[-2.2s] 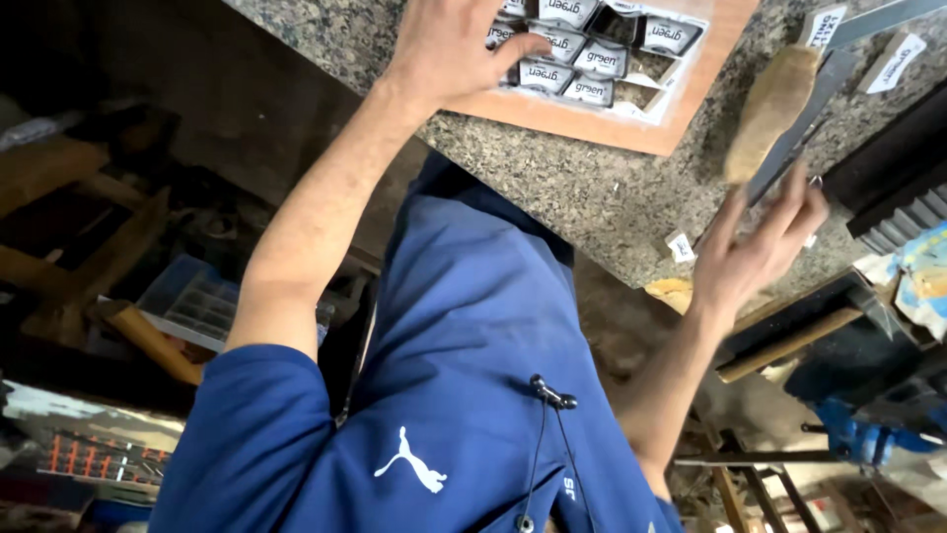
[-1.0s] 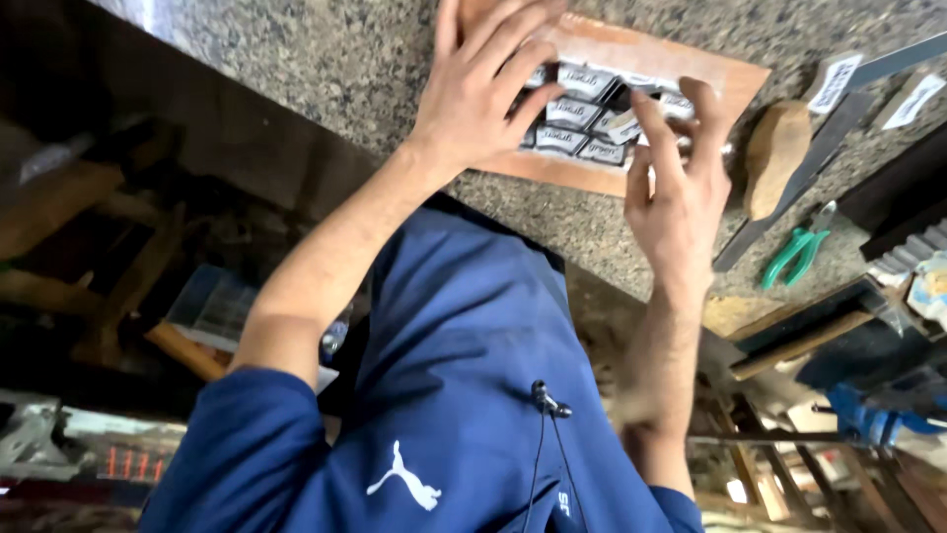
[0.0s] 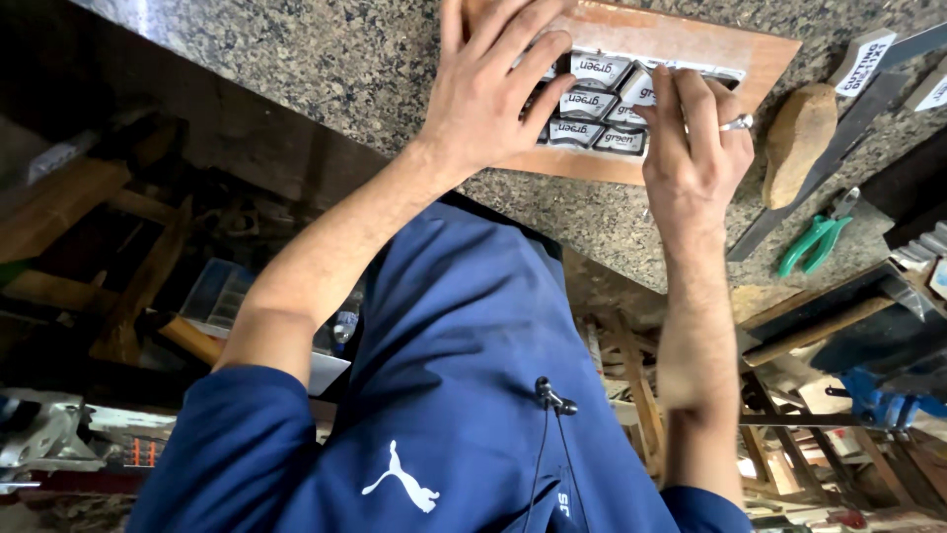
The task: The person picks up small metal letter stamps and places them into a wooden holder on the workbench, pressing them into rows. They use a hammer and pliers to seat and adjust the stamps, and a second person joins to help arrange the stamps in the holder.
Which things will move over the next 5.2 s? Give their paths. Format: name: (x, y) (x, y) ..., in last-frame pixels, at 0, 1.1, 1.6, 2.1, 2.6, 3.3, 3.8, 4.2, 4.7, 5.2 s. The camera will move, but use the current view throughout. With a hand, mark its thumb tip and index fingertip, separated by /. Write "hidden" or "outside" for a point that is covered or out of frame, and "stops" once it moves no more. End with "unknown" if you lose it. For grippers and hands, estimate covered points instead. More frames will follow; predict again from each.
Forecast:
wooden die board with labelled inserts: (614, 98) (612, 78) (613, 76) (612, 74) (603, 68) (620, 70) (619, 67) (618, 68) (619, 65) (625, 63)
small wooden block labelled 'green': (642, 90) (657, 76) stops
worn wooden tapping stick: (799, 144) (798, 194) (666, 52) (790, 181) stops
wooden-handled hammer: (846, 317) (846, 317) (846, 317) (846, 317) (883, 361) (831, 239) (794, 198) (888, 288) (846, 247) (862, 183)
left hand: (556, 80)/(554, 43) (550, 44)/outside (558, 33)/outside (557, 17)/outside (547, 35)/outside (557, 57)/outside (560, 63)/outside (557, 64)/outside (554, 57)/outside (561, 57)/outside
right hand: (643, 107)/(664, 73) (689, 182)/(766, 156) (650, 123)/(696, 72) (830, 220)/(875, 214) (898, 349)/(900, 325) (850, 169)/(826, 175) (757, 140)/(751, 159) (833, 165)/(791, 187) (885, 166)/(872, 172) (865, 81)/(843, 94)

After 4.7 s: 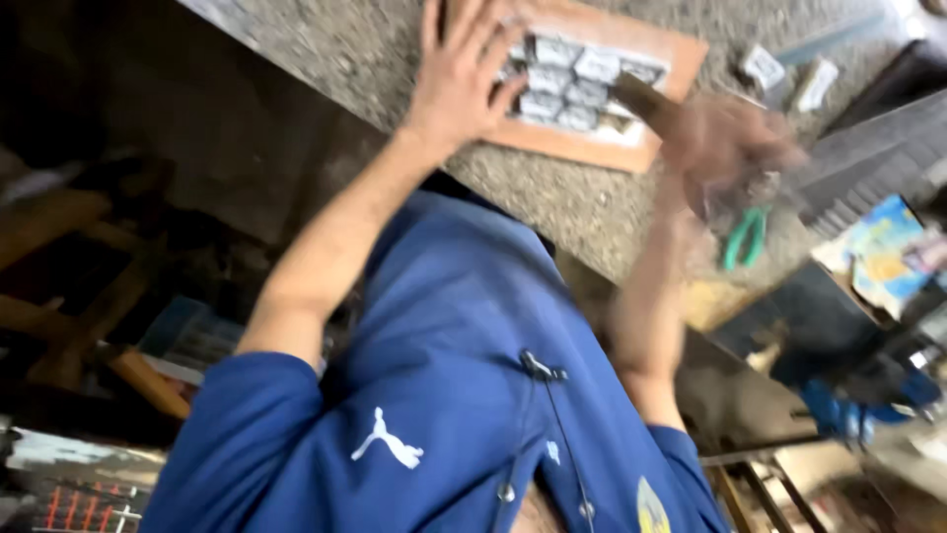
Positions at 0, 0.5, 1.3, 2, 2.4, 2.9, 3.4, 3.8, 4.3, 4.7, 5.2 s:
wooden die board with labelled inserts: (570, 80) (574, 78) (570, 74) (563, 86) (562, 88) (568, 97) (569, 100) (566, 103) (562, 97) (553, 104) (558, 95)
wooden-handled hammer: (740, 163) (741, 116) (744, 158) (674, 232) (652, 256) (653, 301) (587, 287) (581, 279) (578, 280) (576, 269) (578, 250)
left hand: (519, 75)/(523, 21) (525, 75)/(525, 22) (529, 77)/(524, 21) (562, 87)/(571, 41) (548, 107)/(558, 52) (545, 127)/(552, 73) (542, 129)/(555, 75) (535, 128)/(548, 73) (532, 141)/(541, 86) (518, 184)/(536, 127) (518, 175)/(548, 117)
right hand: (761, 116)/(755, 128) (736, 56)/(726, 73) (703, 105)/(705, 125) (619, 254)/(659, 233) (598, 284)/(648, 271) (610, 318)/(649, 310) (580, 305)/(607, 287) (571, 294)/(598, 277) (572, 298)/(599, 279) (570, 292)/(597, 271) (572, 276)/(599, 256)

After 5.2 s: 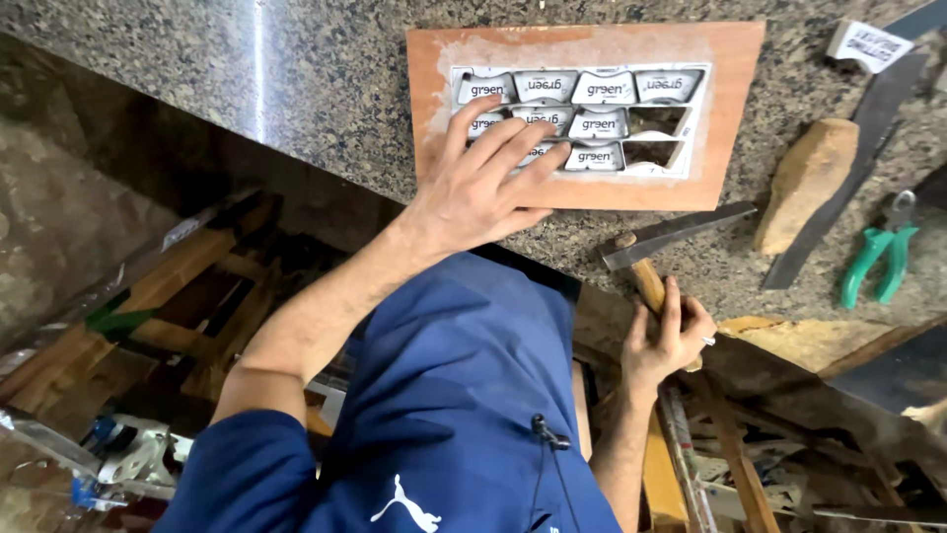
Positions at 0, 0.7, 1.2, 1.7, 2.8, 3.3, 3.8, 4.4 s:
wooden die board with labelled inserts: (577, 117) (539, 23) (545, 14) (544, 23) (532, 80) (541, 72) (582, 91) (590, 97)
wooden-handled hammer: (645, 275) (698, 299) (648, 285) (644, 222) (655, 283) stops
green-handled pliers: (882, 255) (882, 255) (882, 255) (882, 255) (891, 235) outside (722, 90) (644, 96)
left hand: (543, 212)/(562, 149) (504, 38)/outside outside outside (498, 163)/(501, 102) (515, 157)/(519, 93) (558, 186)/(557, 122) (578, 136)/(564, 34)
right hand: (642, 303)/(672, 281) (657, 287)/(677, 282) (628, 202)/(646, 188) (629, 180)/(649, 179) (855, 241)/(929, 236) outside (858, 58)/outside (787, 82)/(809, 12)

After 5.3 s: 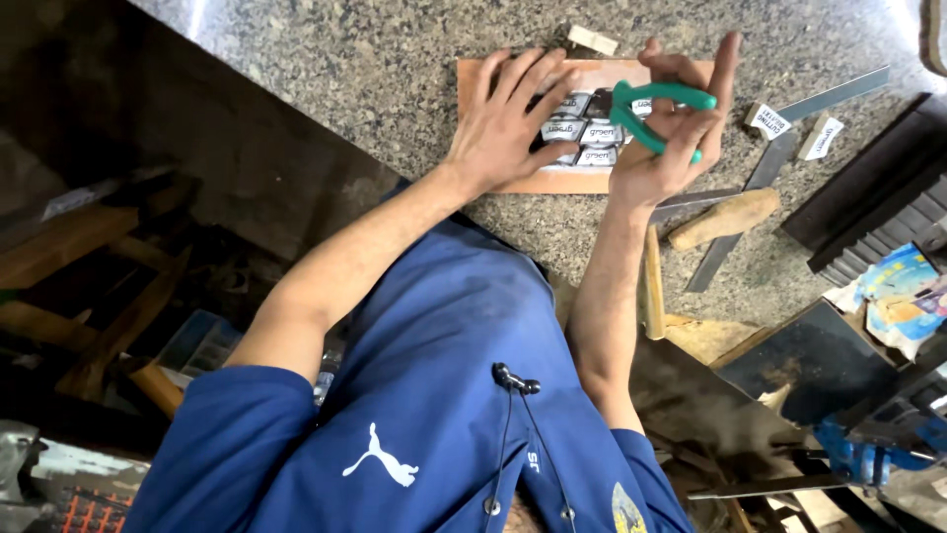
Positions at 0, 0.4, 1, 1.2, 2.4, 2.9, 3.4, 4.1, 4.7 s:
wooden die board with labelled inserts: (582, 124) (588, 119) (590, 108) (585, 112) (565, 87) (560, 85) (554, 83) (513, 69) (522, 83)
wooden-handled hammer: (653, 252) (653, 252) (653, 252) (653, 252) (653, 252) (653, 252) (653, 252) (635, 241) (643, 215)
green-handled pliers: (648, 113) (636, 116) (691, 107) (703, 113) (663, 117) (684, 125) (664, 122) (578, 121) (571, 131)
left hand: (573, 150)/(571, 74) (580, 145)/(575, 67) (580, 134)/(569, 56) (570, 137)/(580, 52) (554, 99)/(588, 15) unknown
right hand: (712, 125)/(728, 44) (708, 115)/(662, 90) (776, 93)/(812, 30) (787, 106)/(825, 42) (676, 79)/(752, 40) (718, 121)/(801, 63) (672, 91)/(673, 76) (610, 260)/(646, 241) (612, 233)/(632, 230)

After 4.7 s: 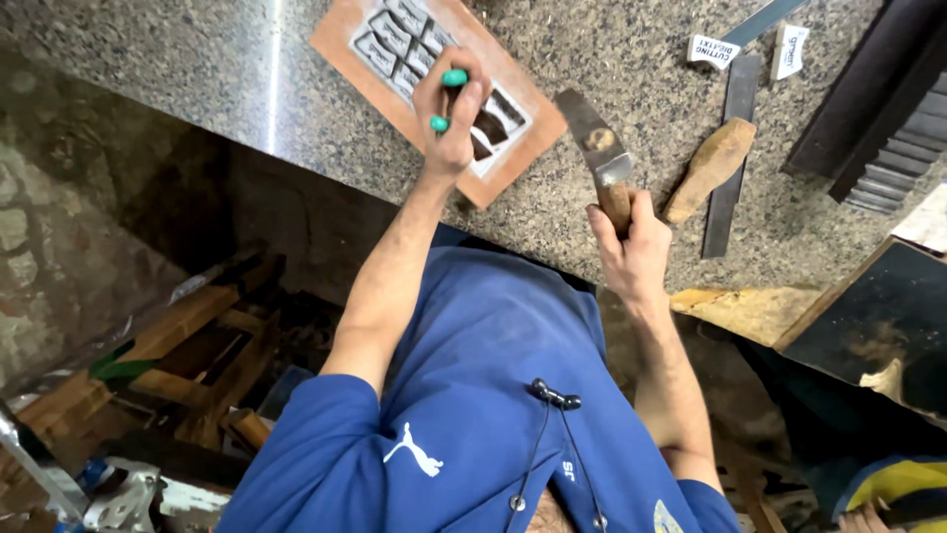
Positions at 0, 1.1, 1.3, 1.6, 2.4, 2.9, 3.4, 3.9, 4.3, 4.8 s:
wooden die board with labelled inserts: (440, 83) (450, 67) (470, 59) (474, 48) (470, 57) (402, 99) (393, 96) (398, 97) (399, 89) (411, 77)
wooden-handled hammer: (610, 181) (576, 162) (618, 212) (640, 236) (638, 206) (629, 206) (583, 198) (594, 217) (627, 233) (535, 171)
green-handled pliers: (447, 101) (491, 104) (481, 99) (478, 86) (484, 115) (415, 132) (427, 127) (418, 122) (413, 114) (428, 111)
left hand: (475, 84)/(476, 90) (506, 96)/(508, 87) (507, 92)/(509, 91) (510, 81)/(515, 82) (511, 125)/(518, 106) (441, 126)/(441, 116) (447, 134)/(447, 108) (438, 112)/(442, 108) (434, 107)/(441, 105) (438, 90)/(447, 88)
right hand: (597, 210)/(620, 203) (579, 207)/(604, 199) (589, 204)/(607, 199) (608, 231)/(619, 219) (616, 224)/(624, 221) (610, 231)/(620, 247) (580, 223)/(600, 220) (569, 225)/(587, 214) (574, 210)/(573, 200) (546, 208)/(573, 202)

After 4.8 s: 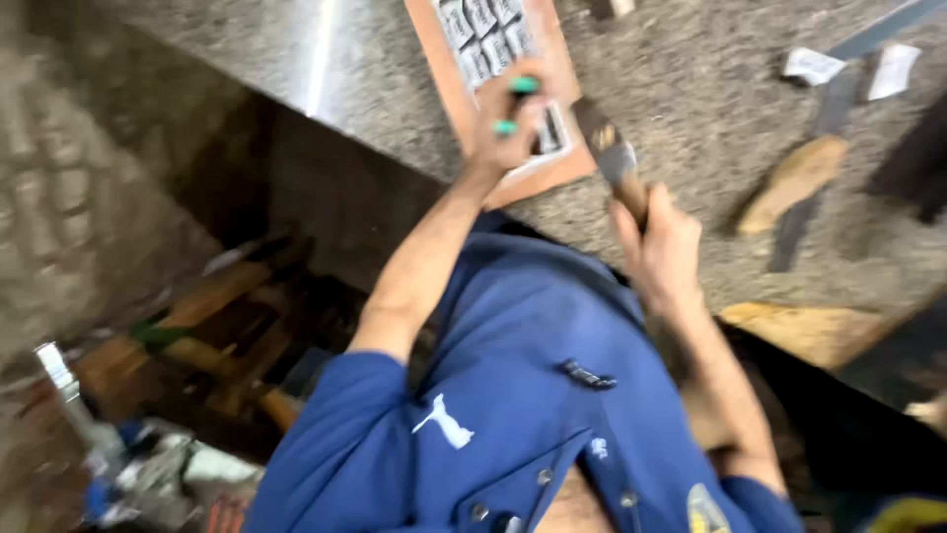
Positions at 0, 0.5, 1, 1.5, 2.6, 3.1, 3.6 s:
wooden die board with labelled inserts: (500, 71) (515, 66) (517, 60) (522, 61) (522, 61) (542, 67) (569, 72)
wooden-handled hammer: (621, 175) (645, 175) (682, 176) (673, 184) (681, 176) stops
green-handled pliers: (515, 107) (521, 85) (542, 94) (487, 51) (557, 118) (717, 85) (615, 57)
left hand: (529, 86)/(537, 85) (552, 73)/(558, 74) (566, 107)/(568, 84) (516, 71)/(509, 4) (565, 143)/(580, 99) (508, 24)/(478, 3) (567, 16)/(581, 7)
right hand: (617, 212)/(645, 208) (624, 218)/(648, 210) (671, 195)/(705, 193) (666, 206)/(697, 196) (576, 179)/(618, 120) (738, 58)/(708, 24) (639, 14)/outside

